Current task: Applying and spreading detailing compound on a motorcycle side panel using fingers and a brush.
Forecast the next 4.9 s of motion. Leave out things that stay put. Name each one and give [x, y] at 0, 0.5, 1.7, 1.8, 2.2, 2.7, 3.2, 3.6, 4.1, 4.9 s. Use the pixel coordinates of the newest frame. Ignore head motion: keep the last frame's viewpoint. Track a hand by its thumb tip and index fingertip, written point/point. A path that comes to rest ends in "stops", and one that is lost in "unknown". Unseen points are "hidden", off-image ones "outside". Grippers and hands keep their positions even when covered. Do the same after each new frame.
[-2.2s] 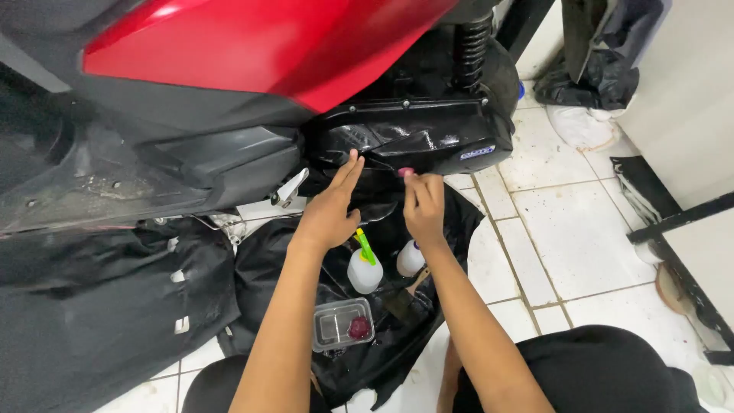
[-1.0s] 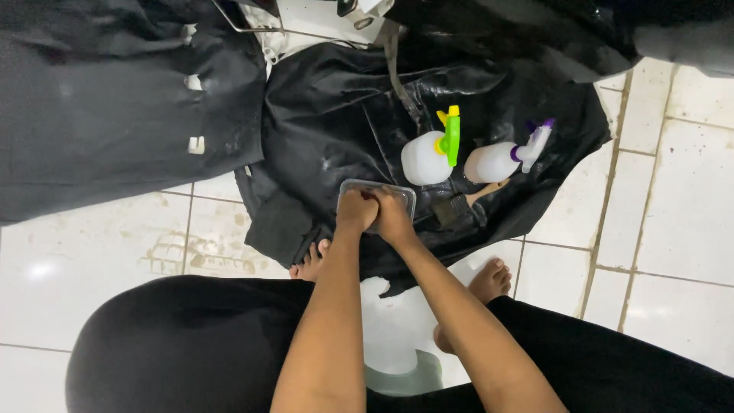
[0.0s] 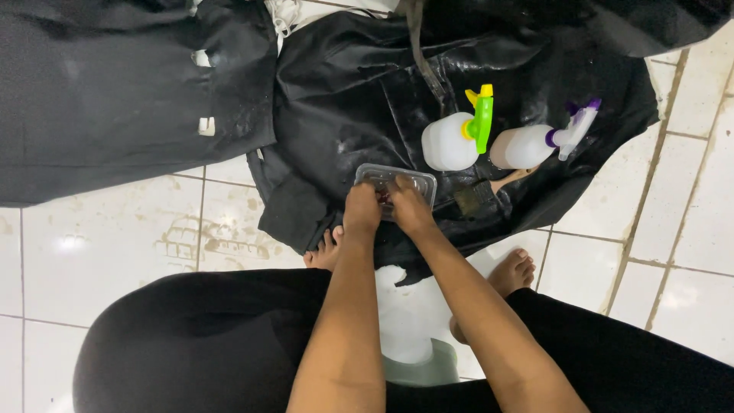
white spray bottle with green and yellow trigger: [453, 139] [453, 139] [457, 137] [457, 136] [464, 143] [533, 141] [616, 255] [612, 263] [590, 250] [607, 257]
left hand: [378, 194]/[375, 198] [378, 192]/[371, 189] [472, 169]/[458, 101] [473, 168]/[461, 100] [460, 159]/[478, 113] [542, 87]/[553, 91] outside/[667, 229] outside/[669, 234] [699, 244]/[622, 214] [729, 238]/[652, 208]
right hand: [399, 204]/[390, 188] [388, 195]/[389, 190] [454, 115]/[498, 62] [463, 105]/[491, 60] [480, 121]/[488, 96] [681, 75]/[700, 43] outside outside [690, 179]/[684, 174] outside/[732, 179]

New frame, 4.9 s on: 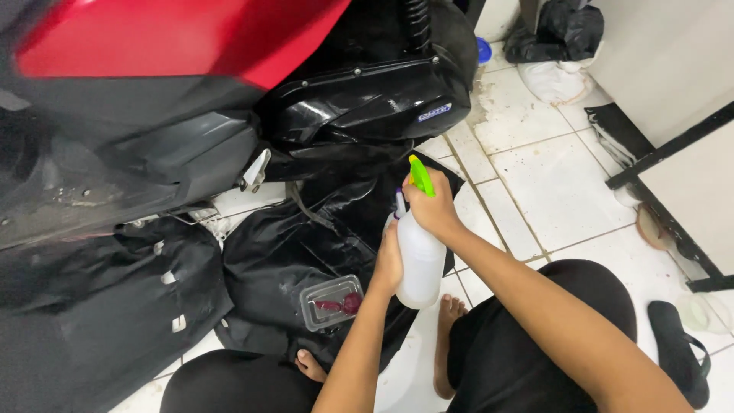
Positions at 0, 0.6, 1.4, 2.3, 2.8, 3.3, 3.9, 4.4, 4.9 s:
white spray bottle with green and yellow trigger: [420, 251] [445, 248] [368, 237] [334, 251] stops
paintbrush with wooden handle: [398, 258] [398, 258] [398, 258] [398, 258] [403, 255] [406, 251] [414, 255] [372, 207] [338, 145]
left hand: [398, 210]/[404, 218] [435, 205]/[439, 220] [344, 223]/[357, 220] [326, 256]/[327, 259] [388, 283]/[386, 279] [401, 274]/[391, 262] [410, 283]/[400, 271] [380, 241]/[367, 223] [299, 177]/[288, 140]
right hand: [407, 190]/[406, 193] [448, 186]/[447, 191] [359, 204]/[352, 195] [312, 239]/[321, 221] [393, 270]/[400, 276] [403, 256]/[406, 260] [405, 259]/[415, 265] [359, 210]/[380, 225] [348, 148]/[354, 152]

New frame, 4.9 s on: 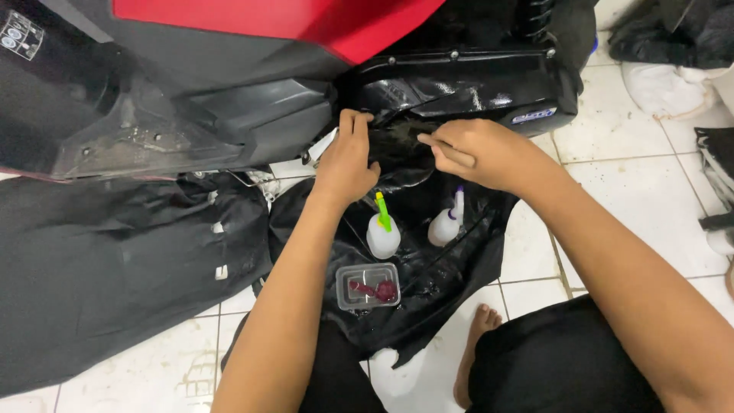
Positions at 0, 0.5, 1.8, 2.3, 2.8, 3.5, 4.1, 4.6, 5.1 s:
paintbrush with wooden handle: [422, 140] [418, 150] [410, 131] [421, 146] [420, 159] [414, 141] [419, 181] [357, 235] [354, 247]
left hand: [372, 167]/[369, 124] [365, 170]/[367, 110] [361, 168]/[367, 110] [354, 164]/[368, 110] [351, 167]/[368, 111] [360, 168]/[371, 135] [424, 195]/[421, 173] [356, 234]/[356, 241] [362, 251]/[357, 257]
right hand: [435, 147]/[438, 151] [430, 164]/[441, 165] [422, 157]/[422, 143] [429, 162]/[424, 152] [430, 172]/[428, 164] [425, 171]/[425, 151] [417, 181]/[418, 181] [406, 238]/[405, 210] [360, 227]/[370, 196]

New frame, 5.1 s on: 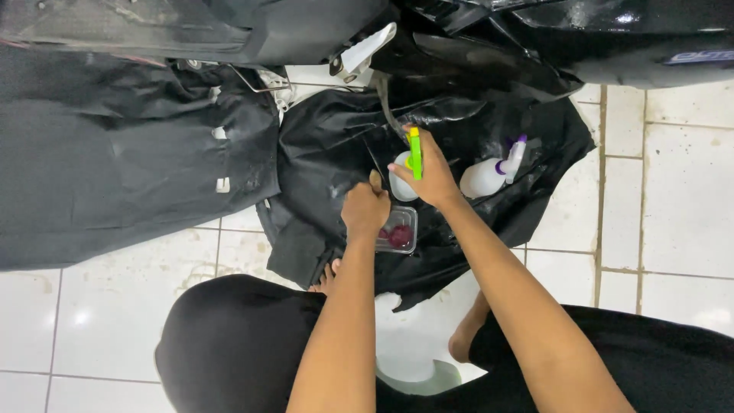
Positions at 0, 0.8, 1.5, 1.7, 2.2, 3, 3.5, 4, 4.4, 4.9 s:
white spray bottle with green and yellow trigger: [406, 174] [446, 186] [480, 233] [484, 239] [473, 236] [465, 224] [466, 221] [437, 190] [415, 179] [411, 180]
paintbrush with wooden handle: [376, 187] [391, 174] [414, 169] [414, 165] [413, 160] [411, 161] [413, 164] [404, 159] [372, 177] [372, 186]
left hand: [383, 191]/[376, 196] [399, 178]/[392, 181] [429, 177]/[428, 182] [431, 176]/[430, 182] [433, 170]/[429, 181] [429, 170]/[424, 178] [433, 173]/[426, 180] [419, 157]/[410, 163] [383, 168]/[378, 173] [380, 176]/[380, 183]
right hand: [388, 165]/[407, 128] [444, 135]/[441, 120] [478, 156]/[475, 159] [484, 167]/[481, 168] [464, 172]/[464, 176] [469, 175]/[468, 174] [465, 176]/[463, 180] [440, 158]/[445, 152] [411, 156]/[428, 147] [397, 158]/[421, 143]

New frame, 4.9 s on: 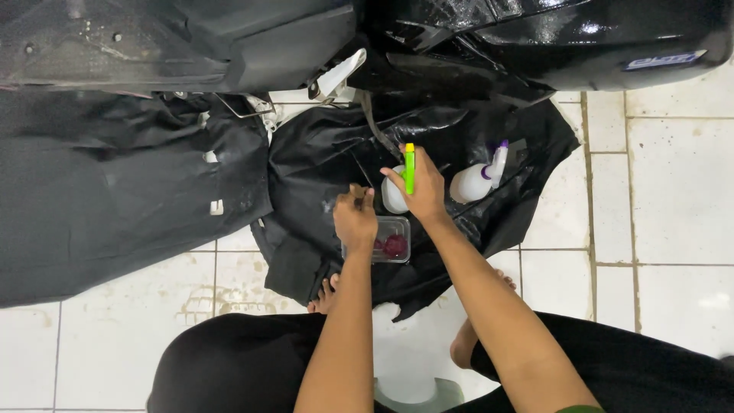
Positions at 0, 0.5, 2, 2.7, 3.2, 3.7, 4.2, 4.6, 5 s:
small maroon wiping cloth: [378, 244] hidden [359, 237] hidden hidden hidden [368, 241] stops
paintbrush with wooden handle: [360, 198] [390, 214] [435, 227] stops
left hand: [367, 188]/[367, 195] [401, 219]/[396, 223] [341, 246]/[341, 236] stops
right hand: [380, 170]/[403, 153] [417, 217]/[420, 207] [362, 242]/[361, 226] [366, 238]/[362, 224] [370, 243]/[361, 228] [378, 244]/[372, 235] [368, 242]/[368, 233] [370, 240]/[372, 231] [373, 240]/[373, 228]

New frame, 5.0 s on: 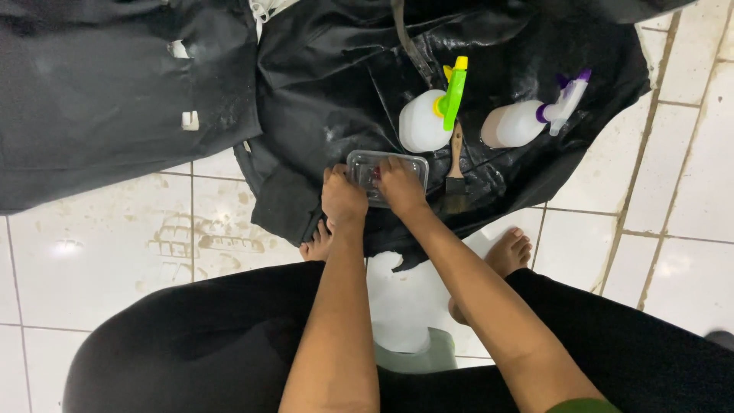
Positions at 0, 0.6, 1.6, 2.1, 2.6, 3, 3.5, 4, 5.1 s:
small maroon wiping cloth: [375, 176] [376, 180] hidden hidden hidden hidden outside outside outside
left hand: [346, 185]/[350, 174] [346, 185]/[350, 174] [349, 183]/[350, 175] [349, 186]/[348, 177] [366, 162]/[354, 154] [396, 107]/[414, 110] outside outside outside
right hand: [381, 180]/[383, 166] [377, 186]/[379, 175] [376, 178]/[379, 175] [379, 181]/[376, 176] [373, 180]/[367, 169] [420, 168]/[417, 169] outside outside outside

